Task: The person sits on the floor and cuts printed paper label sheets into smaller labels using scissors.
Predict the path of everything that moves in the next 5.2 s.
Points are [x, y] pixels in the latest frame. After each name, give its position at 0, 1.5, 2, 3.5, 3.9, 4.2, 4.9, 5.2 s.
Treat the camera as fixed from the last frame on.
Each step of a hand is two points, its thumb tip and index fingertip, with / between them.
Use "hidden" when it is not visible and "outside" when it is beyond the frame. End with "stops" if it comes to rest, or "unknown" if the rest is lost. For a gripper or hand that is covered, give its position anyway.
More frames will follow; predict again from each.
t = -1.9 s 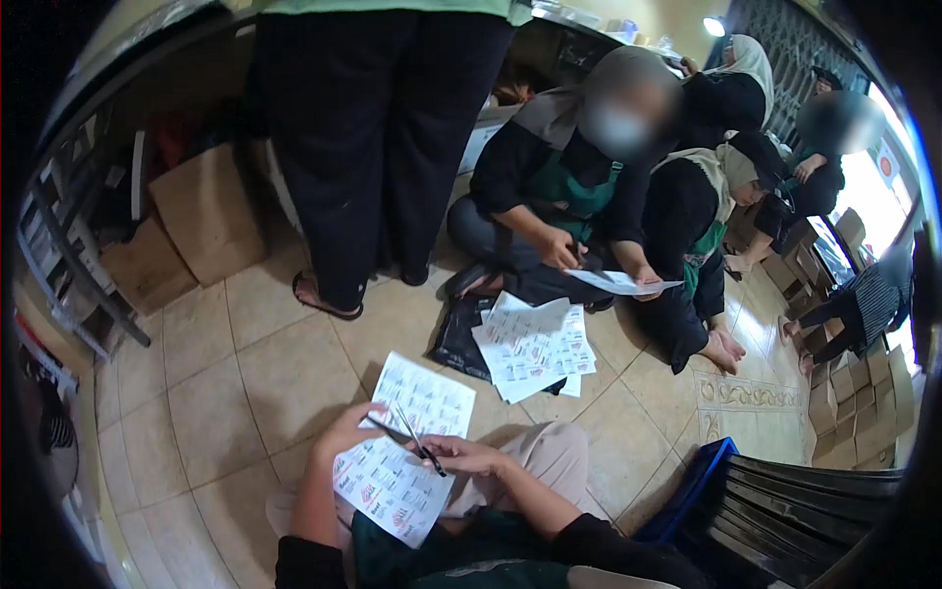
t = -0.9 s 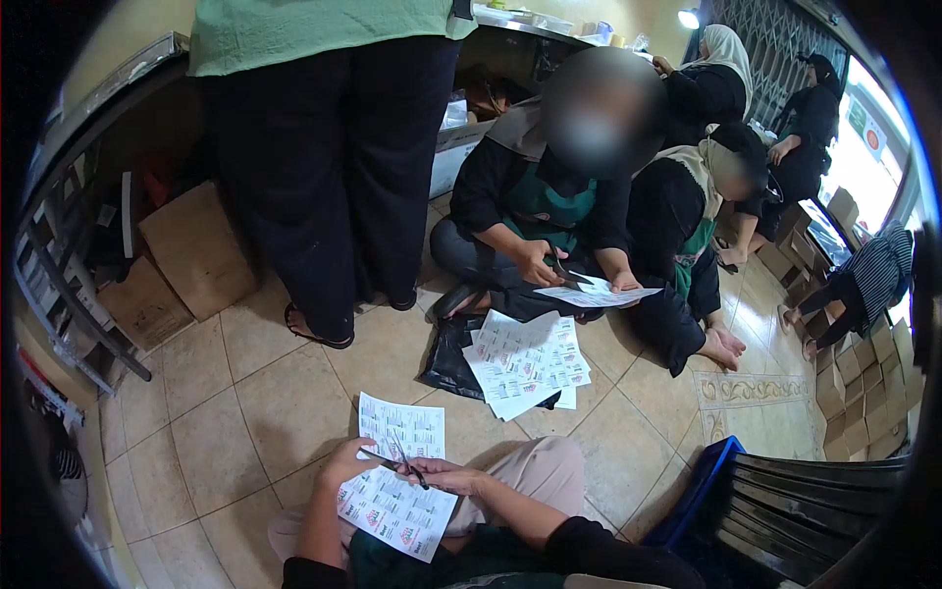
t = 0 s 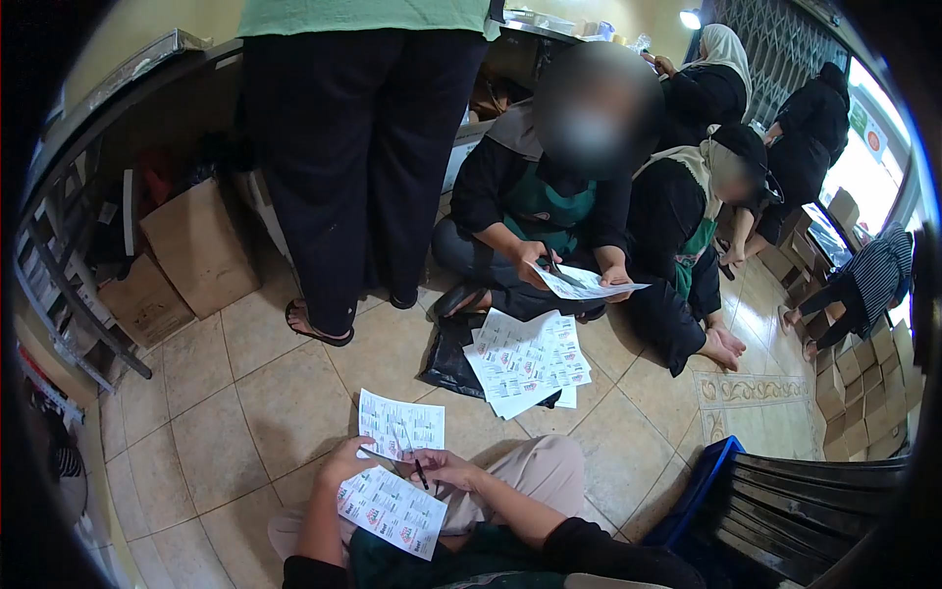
black-handled scissors: [412, 464] [461, 433] [463, 437] [463, 446] [466, 424] [458, 505] [441, 519] [441, 512]
printed label sheet: [402, 427] [425, 414] [430, 430] [363, 478] [365, 464] stops
printed label half-sheet: [391, 511] [332, 533] [341, 565] [318, 560] stops
left hand: [375, 464]/[372, 443] [273, 514]/[264, 494] [288, 574]/[285, 565] [285, 493]/[322, 468] [351, 491]/[353, 481] stops
right hand: [419, 482]/[404, 464] [438, 437]/[446, 439] [439, 439]/[447, 442] [424, 456]/[428, 460] [457, 442]/[455, 426] [468, 524]/[449, 501] [461, 552]/[425, 526] [457, 543]/[423, 515]

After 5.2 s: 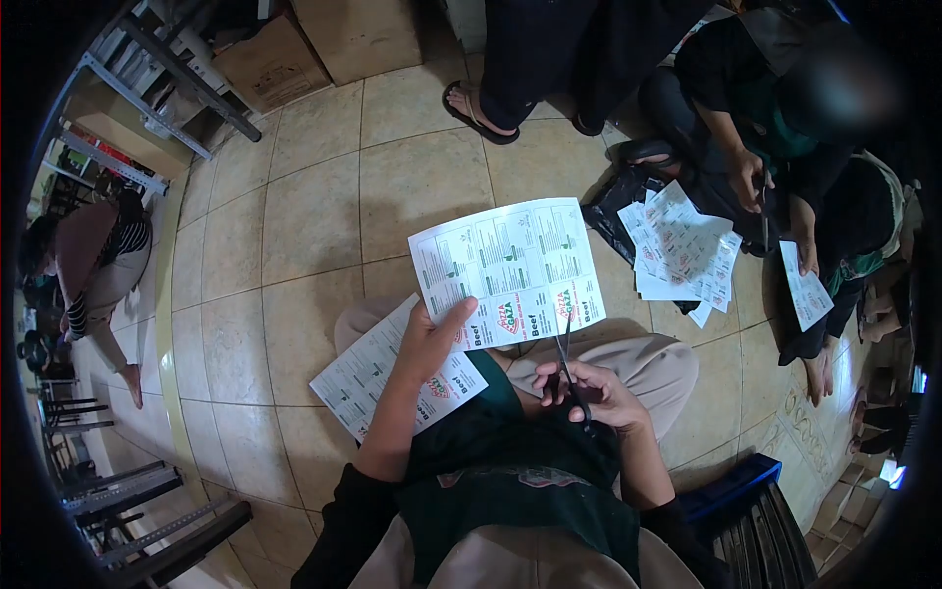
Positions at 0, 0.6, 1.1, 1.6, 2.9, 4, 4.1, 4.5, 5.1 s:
black-handled scissors: [567, 375] [563, 369] [561, 368] [561, 369] [558, 364] [551, 361] [552, 362] [556, 366] [558, 367]
left hand: [472, 303]/[474, 293] [472, 304]/[474, 298] [472, 305]/[474, 298] [472, 305]/[473, 300] [473, 313]/[474, 307] [475, 313]/[479, 309] stops
right hand: [565, 422]/[543, 370] [561, 411]/[541, 364] [558, 411]/[541, 364] [554, 409]/[542, 362] [548, 393]/[542, 354] [547, 382]/[563, 352] [548, 380]/[564, 341] [550, 391]/[550, 336] [548, 386]/[551, 333]

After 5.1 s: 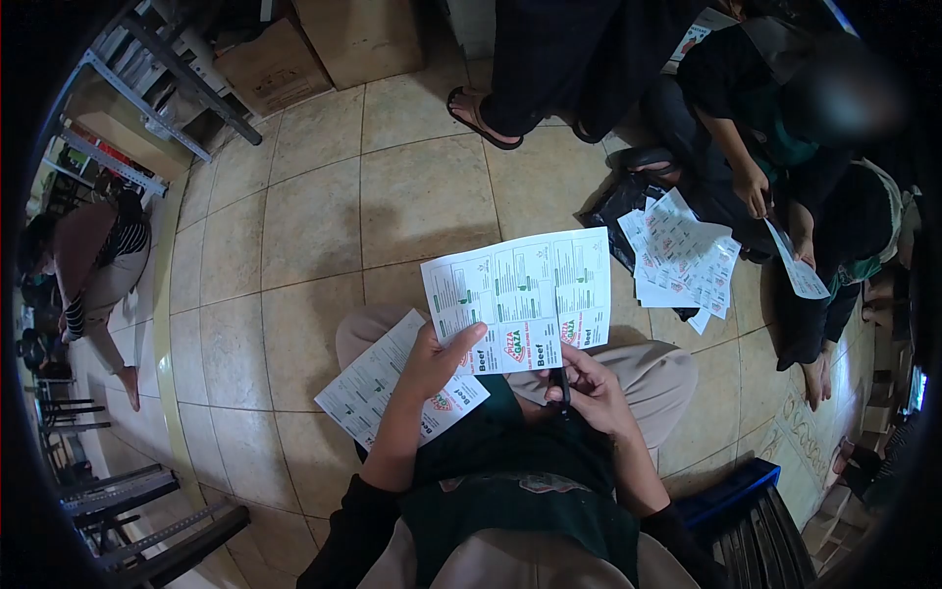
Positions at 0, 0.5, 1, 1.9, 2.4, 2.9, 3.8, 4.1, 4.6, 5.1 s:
black-handled scissors: [561, 375] [567, 369] [567, 370] [585, 382] [655, 431] [649, 432] [645, 425] [647, 425] [652, 420] [589, 439]
printed label sheet: [518, 299] [517, 311] [520, 310] [542, 329] [624, 397] [619, 394] [620, 387] [618, 389] [603, 360] [575, 318]
left hand: [480, 329]/[485, 320] [483, 333]/[488, 323] [486, 335]/[494, 326] [510, 349]/[516, 335] [592, 406]/[598, 394] [593, 405]/[597, 397] [600, 394]/[600, 389] [596, 399]/[598, 391] [590, 379]/[592, 367] [564, 342]/[566, 326]
right hand: [551, 394]/[554, 341] [554, 397]/[556, 337] [554, 390]/[554, 342] [569, 393]/[575, 348] [636, 445]/[645, 408] [636, 441]/[641, 412] [634, 432]/[639, 403] [636, 429]/[640, 403] [641, 437]/[644, 407] [578, 478]/[574, 435]

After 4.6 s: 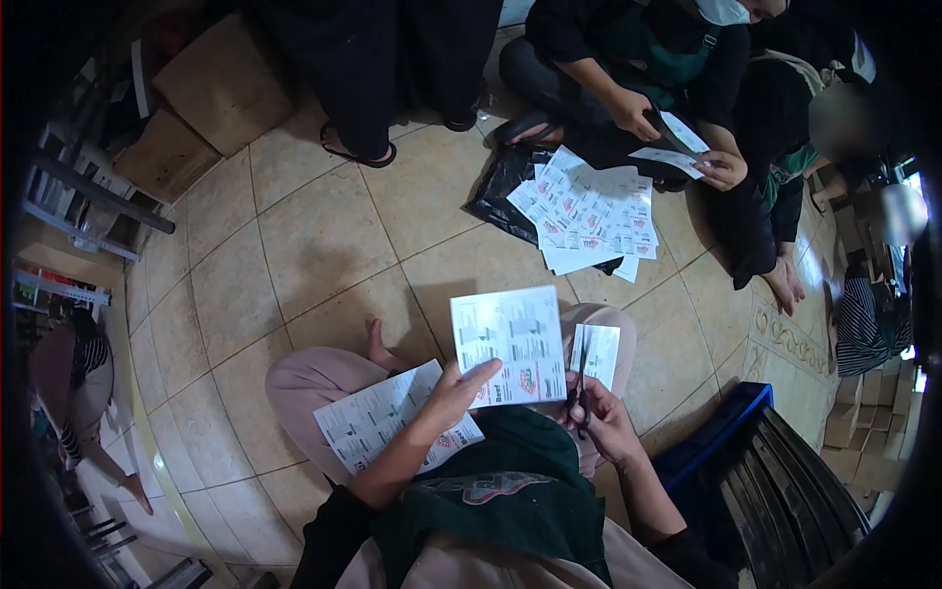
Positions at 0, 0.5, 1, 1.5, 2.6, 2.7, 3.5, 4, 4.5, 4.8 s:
black-handled scissors: [580, 392] [510, 429] [483, 411] [482, 408] [491, 416] [490, 416] [485, 409] [486, 416] [489, 411] [496, 413]
printed label sheet: [509, 346] [453, 316] [447, 325] [449, 326] [445, 324] [444, 323] [447, 325] [454, 332] [451, 331] [446, 335]
left hand: [498, 369]/[503, 356] [447, 344]/[450, 327] [444, 350]/[446, 335] [445, 350]/[446, 334] [441, 348]/[442, 331] [442, 349]/[442, 332] [440, 351]/[442, 335] [449, 359]/[450, 342] [448, 357]/[449, 343] [429, 343]/[430, 329]
right hand: [571, 413]/[568, 380] [510, 471]/[494, 430] [489, 455]/[469, 409] [491, 456]/[467, 410] [487, 447]/[474, 402] [486, 446]/[473, 401] [480, 432]/[491, 384] [480, 433]/[478, 371] [481, 426]/[478, 371] [490, 430]/[482, 376]

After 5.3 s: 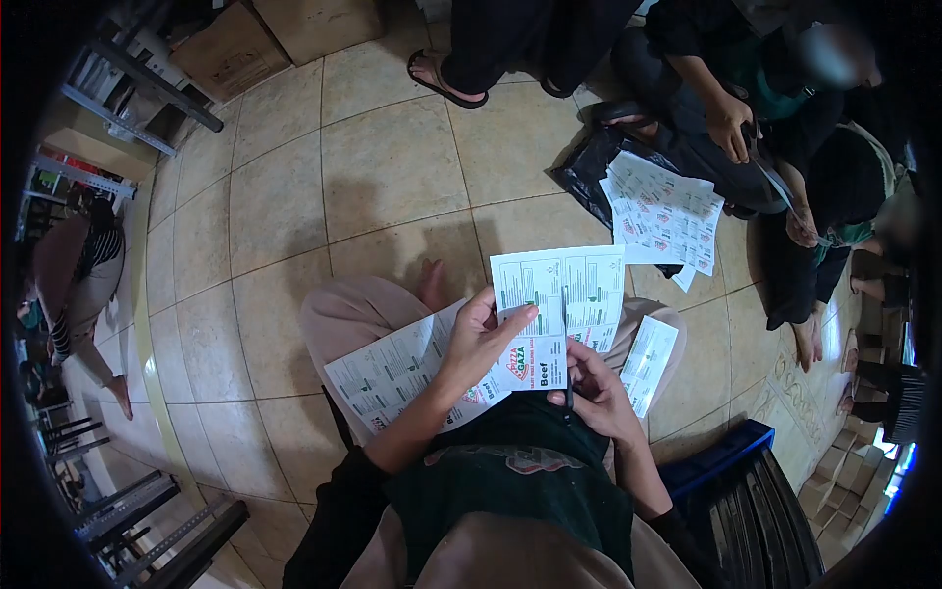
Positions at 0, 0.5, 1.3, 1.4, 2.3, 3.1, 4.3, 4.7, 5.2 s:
black-handled scissors: [568, 389] [568, 385] [573, 381] [574, 381] [573, 383] [562, 408] [662, 380] [517, 351] [487, 358]
printed label sheet: [548, 314] [548, 318] [548, 325] [542, 332] hidden [534, 321] [652, 367] [618, 363] [618, 363]
printed label half-sheet: [409, 374] [409, 374] [409, 374] [409, 374] [409, 374] [409, 374] [409, 374] [409, 374] [399, 356]
printed paper label: hidden hidden hidden hidden hidden [572, 312] hidden [632, 369] [632, 369]
right hand: [552, 399]/[560, 340] [554, 396]/[563, 340] [561, 385]/[570, 328] [559, 388]/[566, 330] [557, 388]/[559, 337] [553, 409]/[543, 365] [655, 399]/[662, 364] [531, 409]/[513, 370] [486, 392]/[465, 358]

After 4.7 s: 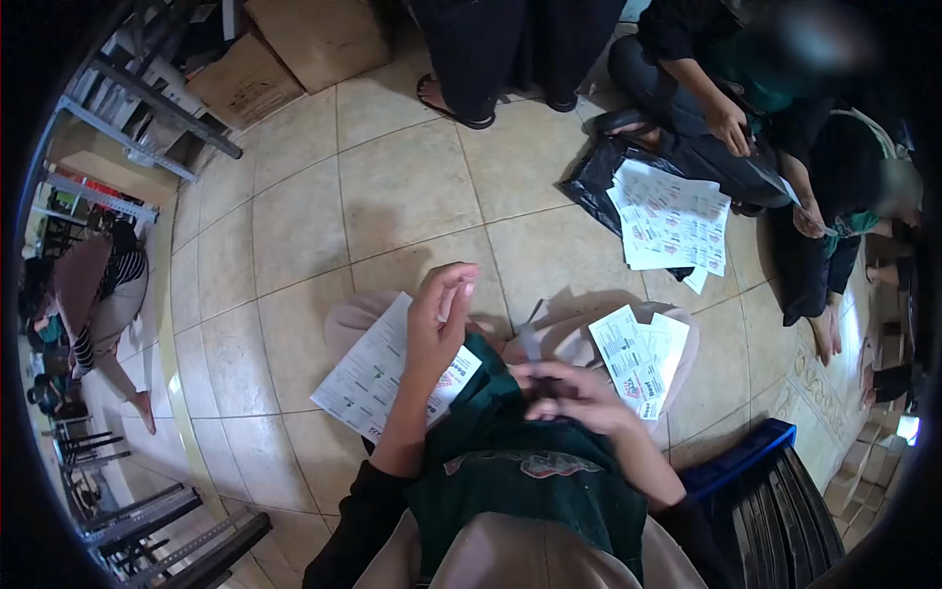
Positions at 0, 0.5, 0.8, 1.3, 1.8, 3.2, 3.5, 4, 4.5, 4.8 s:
black-handled scissors: [530, 353] [502, 362] [511, 411] [511, 403] [512, 403] hidden hidden hidden hidden [528, 385]
printed label sheet: [626, 361] [626, 361] [556, 311] [552, 311] [532, 275] [665, 368] [660, 366] [661, 371] [668, 374] [662, 367]
printed label half-sheet: [386, 371] [422, 361] [425, 375] [425, 375] [425, 375] [425, 375] [425, 375] [425, 375] [425, 375] [450, 369]
printed paper label: [648, 361] [648, 361] [648, 361] [648, 361] [648, 361] [648, 361] [648, 361] [657, 371] [669, 378] [674, 373]
left hand: [469, 290]/[469, 272] [410, 284]/[405, 261] [550, 339]/[556, 309] [534, 331]/[543, 310] [509, 333]/[511, 323] [663, 328]/[673, 315] [666, 333]/[674, 320] [664, 338]/[667, 310] [670, 332]/[644, 307] [516, 294]/[502, 255]
right hand: [544, 407]/[527, 371] [501, 393]/[481, 362] [499, 412]/[483, 397] [505, 408]/[487, 397] [510, 412]/[491, 402] [517, 415]/[504, 407] [514, 414]/[506, 406] [515, 412]/[505, 397] [508, 409]/[486, 393] [523, 410]/[517, 370]

